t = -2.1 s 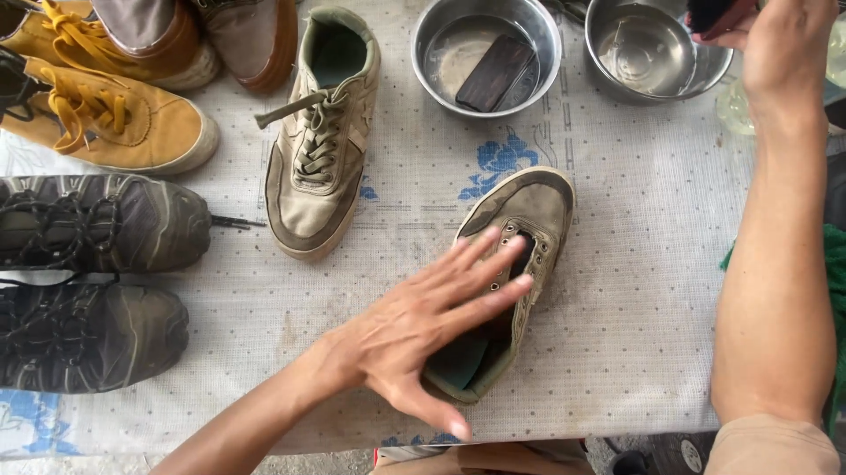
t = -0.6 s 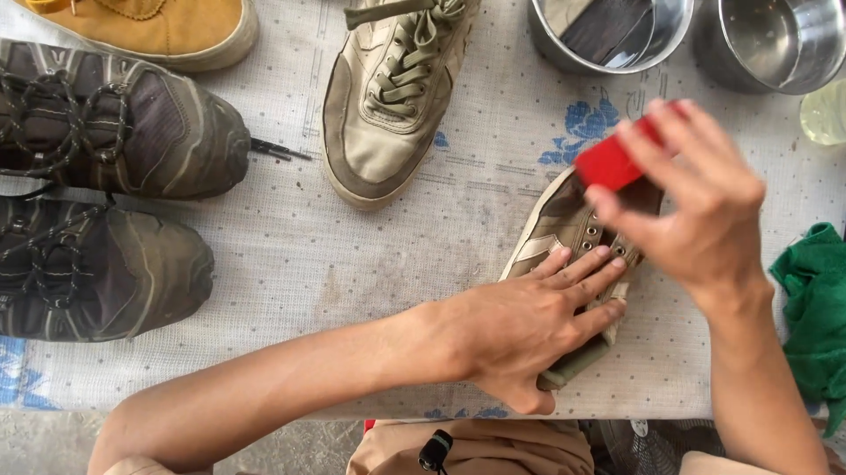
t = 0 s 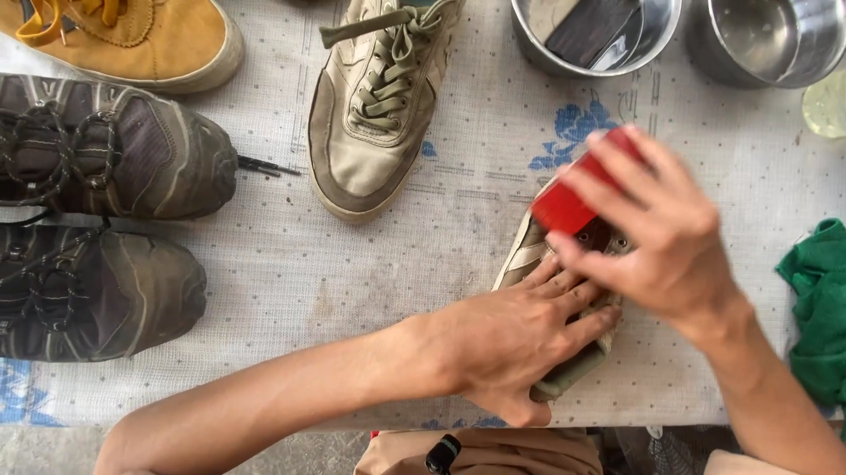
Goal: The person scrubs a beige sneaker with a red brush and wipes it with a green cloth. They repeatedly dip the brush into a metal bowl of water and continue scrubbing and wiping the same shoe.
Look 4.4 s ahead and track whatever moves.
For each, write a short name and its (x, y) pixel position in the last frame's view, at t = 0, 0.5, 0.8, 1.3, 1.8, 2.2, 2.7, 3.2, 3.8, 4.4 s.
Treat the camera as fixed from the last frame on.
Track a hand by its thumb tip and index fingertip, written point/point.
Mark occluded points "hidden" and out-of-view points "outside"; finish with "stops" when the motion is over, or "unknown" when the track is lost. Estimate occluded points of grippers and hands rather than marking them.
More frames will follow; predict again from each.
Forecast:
red scrubbing brush: (586, 185) (629, 161) (612, 171) (591, 184) (635, 163) (607, 179) (654, 154) (628, 168) (570, 206) (623, 165)
right hand: (548, 235)/(569, 173) (582, 189)/(620, 145) (557, 209)/(603, 160) (548, 240)/(575, 171) (585, 193)/(622, 149) (567, 228)/(600, 164) (596, 171)/(646, 129) (573, 198)/(621, 150) (530, 258)/(559, 192) (555, 216)/(595, 159)

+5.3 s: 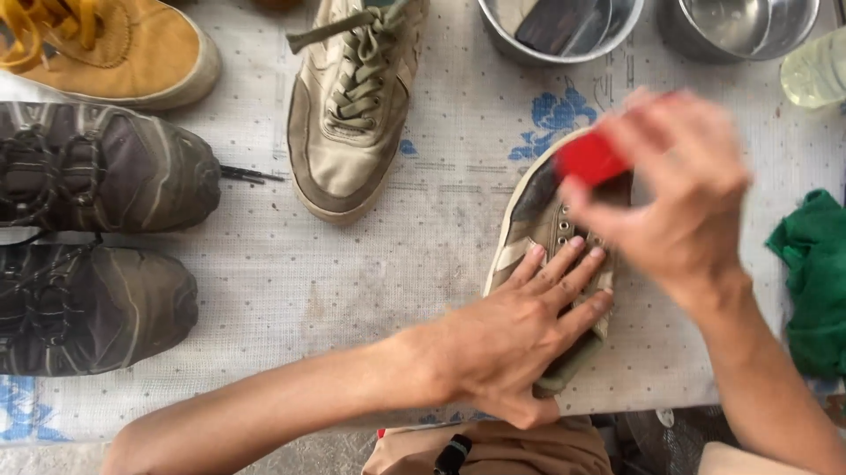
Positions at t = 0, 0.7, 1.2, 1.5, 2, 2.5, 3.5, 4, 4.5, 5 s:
beige sneaker without laces: (555, 253) (561, 258) (560, 258) (564, 259) (574, 271) (552, 274) (516, 252) stops
red scrubbing brush: (615, 142) (638, 121) (623, 142) (651, 129) (725, 184) (677, 212) (634, 241) (608, 250) (630, 237) (620, 256)
left hand: (551, 406)/(613, 293) (571, 417)/(620, 290) (569, 417)/(619, 291) (571, 419)/(622, 294) (633, 471)/(663, 323) (544, 352)/(560, 283) (523, 257)/(485, 251) (525, 246)/(486, 263) stops
right hand: (561, 167)/(601, 127) (577, 159)/(623, 108) (569, 176)/(614, 120) (608, 154)/(650, 104) (752, 232)/(734, 150) (651, 264)/(674, 201) (587, 302)/(619, 235) (567, 309)/(600, 236) (586, 283)/(629, 213) (570, 307)/(610, 237)

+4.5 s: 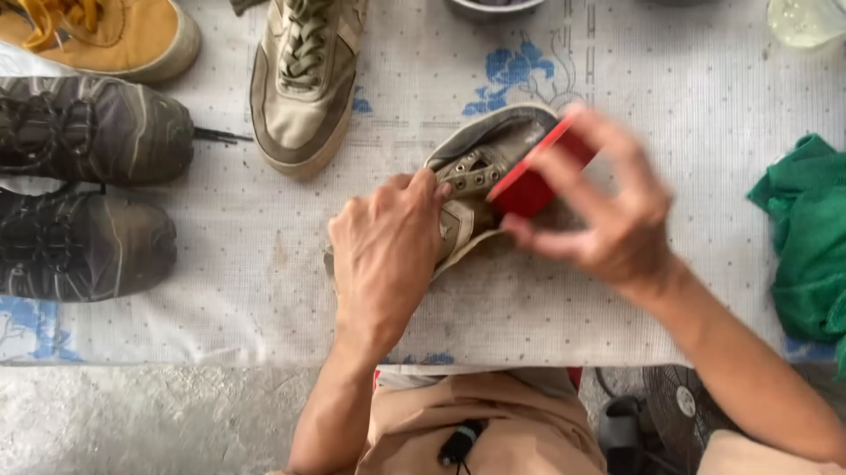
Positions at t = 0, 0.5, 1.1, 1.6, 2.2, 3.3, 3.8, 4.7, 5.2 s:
red scrubbing brush: (541, 169) (532, 188) (559, 156) (547, 159) (542, 169) (533, 183) (524, 186) (582, 105) (552, 161)
right hand: (500, 216)/(541, 145) (487, 241)/(524, 170) (509, 206)/(559, 138) (500, 204)/(546, 135) (516, 214)/(537, 150) (489, 231)/(519, 162) (480, 242)/(510, 170) (546, 158)/(577, 80) (503, 205)/(540, 134)

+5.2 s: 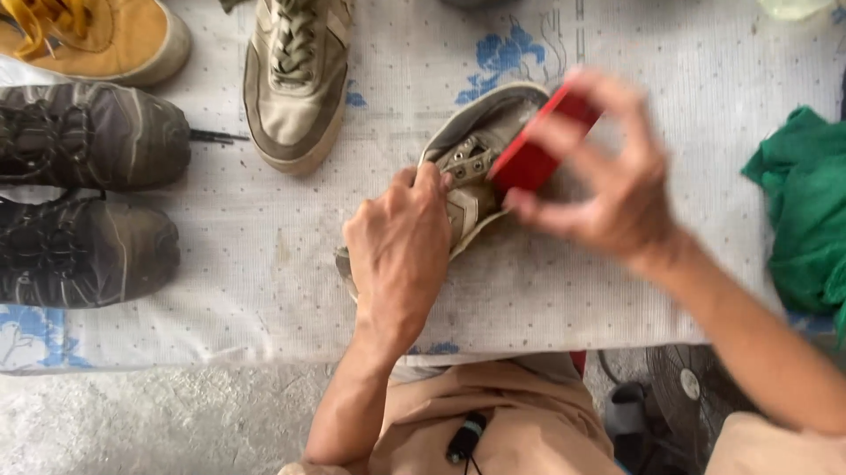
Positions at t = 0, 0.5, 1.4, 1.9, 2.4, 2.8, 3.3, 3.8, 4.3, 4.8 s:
beige sneaker without laces: (449, 185) (451, 182) (452, 184) (452, 188) (454, 187) (459, 193) (463, 191) (467, 194) (451, 197) (438, 201)
red scrubbing brush: (545, 141) (534, 152) (546, 139) (561, 137) (557, 150) (672, 144) (615, 145) (619, 154) (569, 77) (502, 79)
left hand: (449, 177)/(422, 196) (448, 175)/(423, 189) (448, 183)/(423, 199) (452, 185)/(425, 206) (451, 186)/(425, 201) (508, 241)/(470, 181) (508, 234)/(502, 179) (507, 204)/(482, 180) (506, 206)/(466, 165) (499, 198)/(456, 166)
right hand: (499, 188)/(532, 115) (489, 195)/(527, 128) (506, 184)/(548, 119) (512, 194)/(549, 126) (514, 194)/(543, 130) (650, 196)/(695, 106) (562, 204)/(602, 119) (587, 218)/(610, 137) (524, 133)/(561, 47) (456, 110)/(490, 55)

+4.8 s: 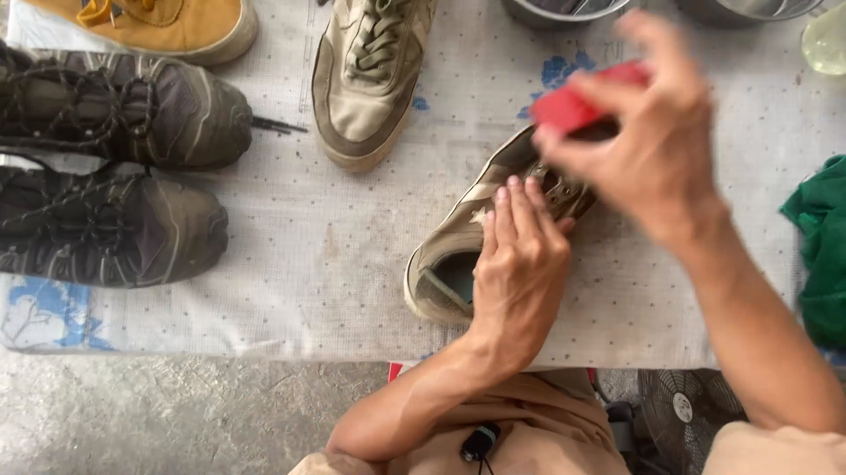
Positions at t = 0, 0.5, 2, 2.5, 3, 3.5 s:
red scrubbing brush: (591, 100) (625, 98) (651, 143) (624, 196) (625, 192) (617, 217)
left hand: (566, 214)/(527, 179) (564, 218)/(524, 183) (569, 223)/(531, 182) (550, 222)/(531, 179) stops
right hand: (538, 124)/(582, 75) (575, 114)/(620, 77) (617, 198)/(635, 126) (589, 254)/(604, 188) (588, 255)/(606, 184) (580, 279)/(596, 204)

